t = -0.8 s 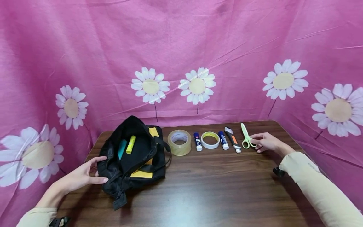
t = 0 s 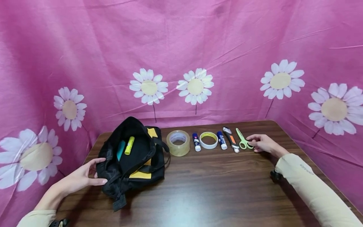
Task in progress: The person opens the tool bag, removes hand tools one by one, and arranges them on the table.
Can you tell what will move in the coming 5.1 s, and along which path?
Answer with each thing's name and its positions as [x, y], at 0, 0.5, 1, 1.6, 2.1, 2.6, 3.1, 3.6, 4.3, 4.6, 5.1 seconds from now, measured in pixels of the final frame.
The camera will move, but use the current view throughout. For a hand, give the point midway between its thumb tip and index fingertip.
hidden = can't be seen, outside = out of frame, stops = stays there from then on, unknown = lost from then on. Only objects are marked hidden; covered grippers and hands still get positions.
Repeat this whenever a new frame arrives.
right hand: [253, 142] [254, 140] [245, 126] [191, 116] [147, 126] [125, 133] [124, 133] [131, 137] [130, 141] [128, 144] [127, 144]

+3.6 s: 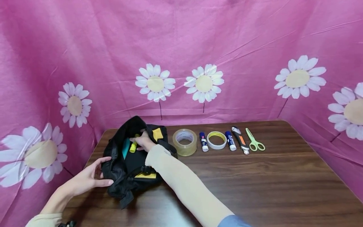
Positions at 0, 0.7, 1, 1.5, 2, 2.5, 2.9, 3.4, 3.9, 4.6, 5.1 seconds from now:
yellow glue stick: [134, 144] [135, 145] [134, 146] [133, 150] [128, 148] [147, 153] [180, 146] [214, 138] [242, 134] [267, 135] [270, 138]
right hand: [136, 135] [135, 139] [134, 142] [133, 142] [128, 139] [146, 143] [179, 137] [214, 132] [245, 129] [272, 131] [272, 135]

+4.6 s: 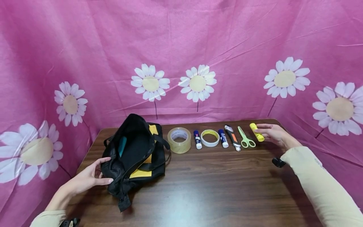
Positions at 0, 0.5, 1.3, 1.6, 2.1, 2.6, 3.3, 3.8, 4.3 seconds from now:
left hand: [112, 169] [112, 169] [112, 169] [112, 170] [112, 170] [112, 170] [111, 170] [107, 166] [105, 156]
right hand: [262, 128] [262, 132] [263, 130] [264, 130] [270, 131] [267, 134] [262, 129] [249, 116] [163, 124]

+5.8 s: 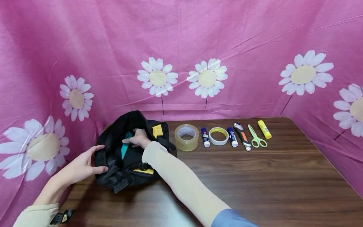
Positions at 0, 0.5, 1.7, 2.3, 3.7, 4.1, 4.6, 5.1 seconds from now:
teal utility knife: [126, 145] [127, 144] [133, 142] [130, 141] [194, 124] [231, 119] [269, 122] [279, 129]
left hand: [107, 158] [107, 160] [108, 160] [110, 159] [114, 161] stops
right hand: [129, 136] [127, 143] [133, 140] [127, 140] [195, 119] [236, 115] [277, 119] [286, 127]

